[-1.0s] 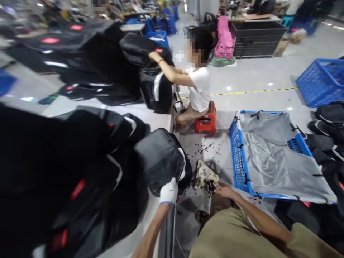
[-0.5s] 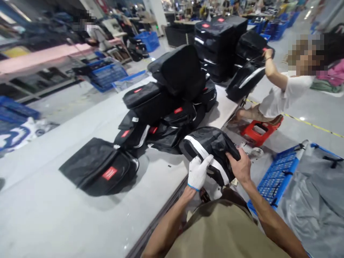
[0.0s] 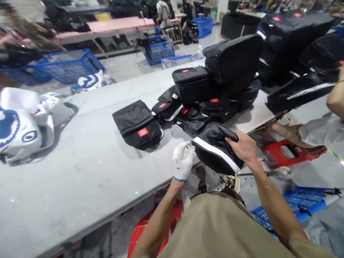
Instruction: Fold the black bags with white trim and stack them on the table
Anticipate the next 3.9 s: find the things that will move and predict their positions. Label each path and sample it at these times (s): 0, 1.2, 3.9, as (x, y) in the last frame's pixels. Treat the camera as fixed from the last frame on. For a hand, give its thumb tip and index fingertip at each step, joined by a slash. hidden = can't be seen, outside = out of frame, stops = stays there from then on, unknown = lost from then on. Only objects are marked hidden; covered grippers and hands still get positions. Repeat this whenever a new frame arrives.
black bag with white trim: (217, 148) (229, 156) (244, 174)
left hand: (193, 147)/(192, 144) (213, 157)/(208, 152) (238, 195)/(248, 194)
right hand: (227, 138)/(231, 138) (245, 148)/(251, 145) (271, 179)/(267, 173)

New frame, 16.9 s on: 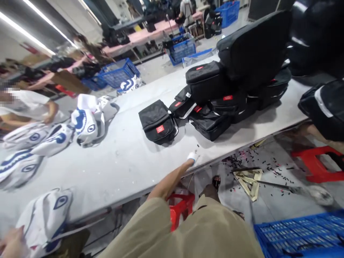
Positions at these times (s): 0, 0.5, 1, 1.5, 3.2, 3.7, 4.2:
black bag with white trim and red label: (158, 123) (158, 117) (170, 140) (196, 185) (198, 162) (216, 159) (308, 205)

